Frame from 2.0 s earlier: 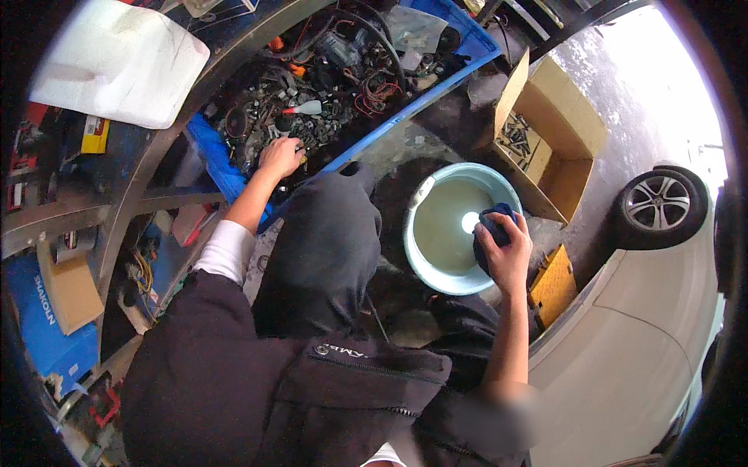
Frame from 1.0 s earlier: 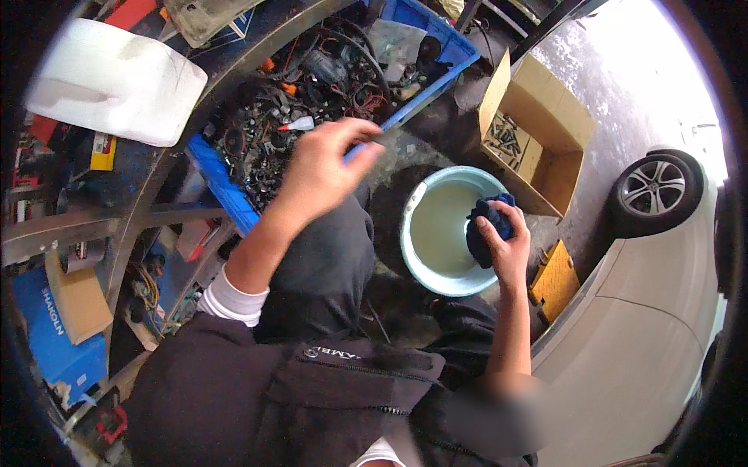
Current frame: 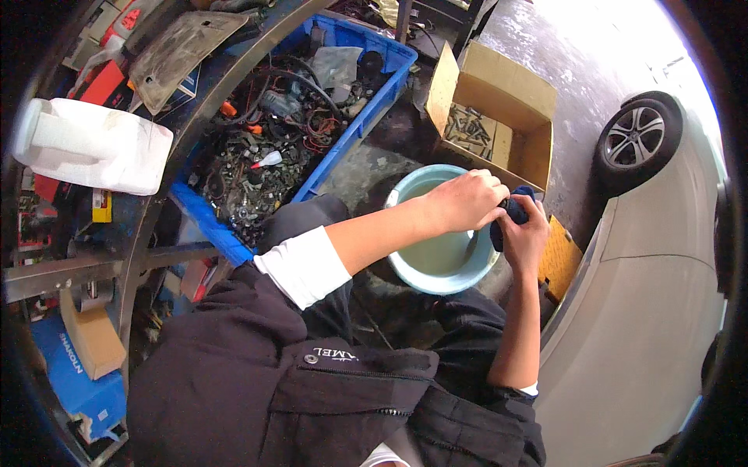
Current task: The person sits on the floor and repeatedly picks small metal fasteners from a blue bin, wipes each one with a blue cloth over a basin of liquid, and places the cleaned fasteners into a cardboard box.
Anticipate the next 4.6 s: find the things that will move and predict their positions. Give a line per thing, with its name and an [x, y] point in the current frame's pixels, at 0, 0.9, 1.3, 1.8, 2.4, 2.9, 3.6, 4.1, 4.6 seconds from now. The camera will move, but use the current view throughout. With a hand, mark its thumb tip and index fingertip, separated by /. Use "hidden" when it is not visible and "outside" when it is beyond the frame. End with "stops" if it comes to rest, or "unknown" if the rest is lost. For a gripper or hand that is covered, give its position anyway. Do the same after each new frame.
dark blue cloth: [512, 212] [512, 217] [519, 207] [514, 218] [515, 223] [508, 225] [530, 218] [515, 217] [523, 216]
small metal bolt: [504, 203] [503, 205] [503, 205] [503, 205] [503, 205] [496, 212] [507, 188] [507, 198] [509, 181]
left hand: [500, 215]/[503, 198] [496, 210]/[506, 198] [503, 195]/[487, 206] [501, 209]/[491, 203] [494, 205]/[505, 198] [483, 205]/[496, 205] [508, 197]/[510, 182] [502, 205]/[514, 191] [506, 192]/[513, 178]
right hand: [499, 210]/[512, 199] [498, 216]/[509, 206] [502, 213]/[514, 201] [500, 218]/[511, 206] [494, 224]/[509, 211] [486, 234]/[499, 217] [514, 214]/[532, 198] [504, 215]/[514, 203] [507, 212]/[526, 196]

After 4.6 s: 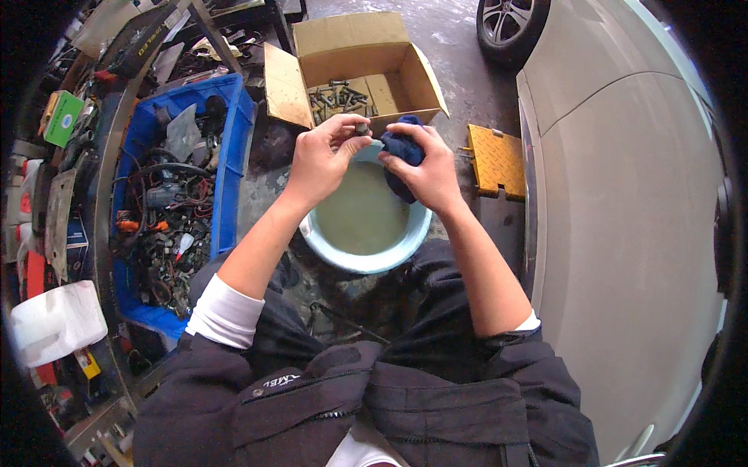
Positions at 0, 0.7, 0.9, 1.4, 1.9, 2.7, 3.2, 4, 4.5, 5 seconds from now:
dark blue cloth: [402, 151] [405, 148] [399, 153] [400, 150] [396, 157] [395, 159] [390, 175] [390, 144] [389, 144] [390, 165]
small metal bolt: [362, 130] [380, 150] [369, 144] [374, 148] [373, 148] [375, 151] [376, 153] [371, 158] [368, 162] [377, 150]
left hand: [366, 141]/[366, 124] [373, 158]/[381, 141] [366, 152]/[372, 134] [368, 154]/[375, 136] [366, 153]/[370, 138] [368, 155]/[372, 147] [374, 162]/[377, 144] [369, 158]/[364, 159] [364, 150]/[357, 164] [371, 151]/[366, 146]
right hand: [382, 158]/[393, 129] [389, 145]/[396, 132] [381, 152]/[387, 141] [381, 155]/[386, 142] [377, 156]/[385, 139] [379, 159]/[387, 151] [384, 147]/[383, 148] [376, 167]/[381, 148] [372, 171]/[380, 152] [379, 155]/[384, 145]

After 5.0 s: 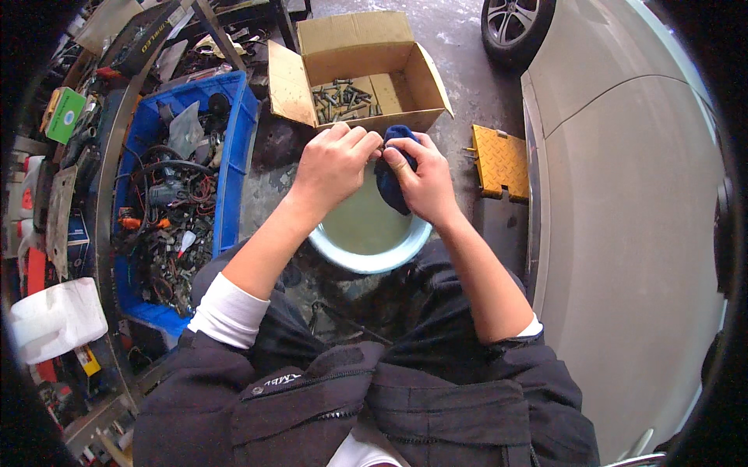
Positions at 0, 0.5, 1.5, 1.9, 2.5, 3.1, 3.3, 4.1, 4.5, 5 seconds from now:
dark blue cloth: [394, 165] [398, 159] [402, 155] [407, 155] [404, 154] [395, 157] [398, 160] stops
left hand: [375, 150]/[370, 145] [380, 148]/[369, 151] [384, 158]/[386, 144] [375, 150]/[378, 133] [371, 155]/[377, 131] [368, 156]/[373, 138] [376, 161]/[381, 143] [378, 155]/[373, 147] [383, 165]/[363, 177] [382, 159]/[376, 150]
right hand: [384, 154]/[388, 145] [386, 151]/[390, 140] [389, 145]/[393, 138] [402, 136]/[407, 123] [383, 162]/[393, 133] [378, 190]/[387, 130] [379, 174]/[386, 142] [384, 170]/[388, 152] [383, 179]/[385, 162] [383, 172]/[387, 153]

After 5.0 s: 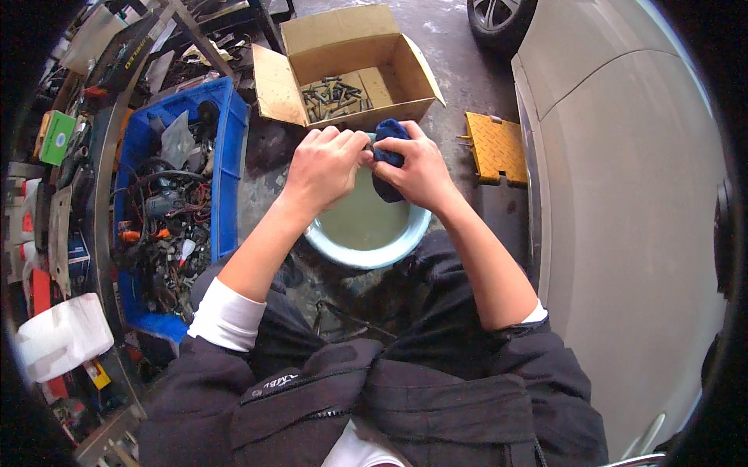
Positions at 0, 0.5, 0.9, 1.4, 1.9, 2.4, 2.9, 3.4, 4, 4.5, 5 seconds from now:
dark blue cloth: [389, 154] [391, 145] [396, 136] [403, 133] [407, 131] [410, 139] [381, 146] [388, 145] [391, 154] [395, 150] [393, 137]
small metal bolt: [370, 149] [364, 138] [370, 136] [373, 139] [373, 138] [367, 134] [357, 134] [364, 143] [372, 153] [377, 150] [352, 139]
left hand: [369, 153]/[363, 144] [365, 142]/[356, 139] [368, 146]/[359, 133] [371, 150]/[363, 135] [367, 149]/[363, 129] [360, 144]/[357, 123] [359, 138]/[360, 126] [376, 154]/[365, 147] [371, 164]/[367, 147] [376, 154]/[367, 147] [340, 127]/[342, 155]
right hand: [373, 166]/[375, 146] [369, 155]/[377, 137] [375, 145]/[378, 125] [380, 148]/[387, 132] [379, 145]/[389, 129] [392, 135]/[404, 109] [365, 182]/[373, 112] [376, 166]/[374, 145] [378, 168]/[378, 149] [381, 164]/[381, 144] [375, 156]/[376, 137]

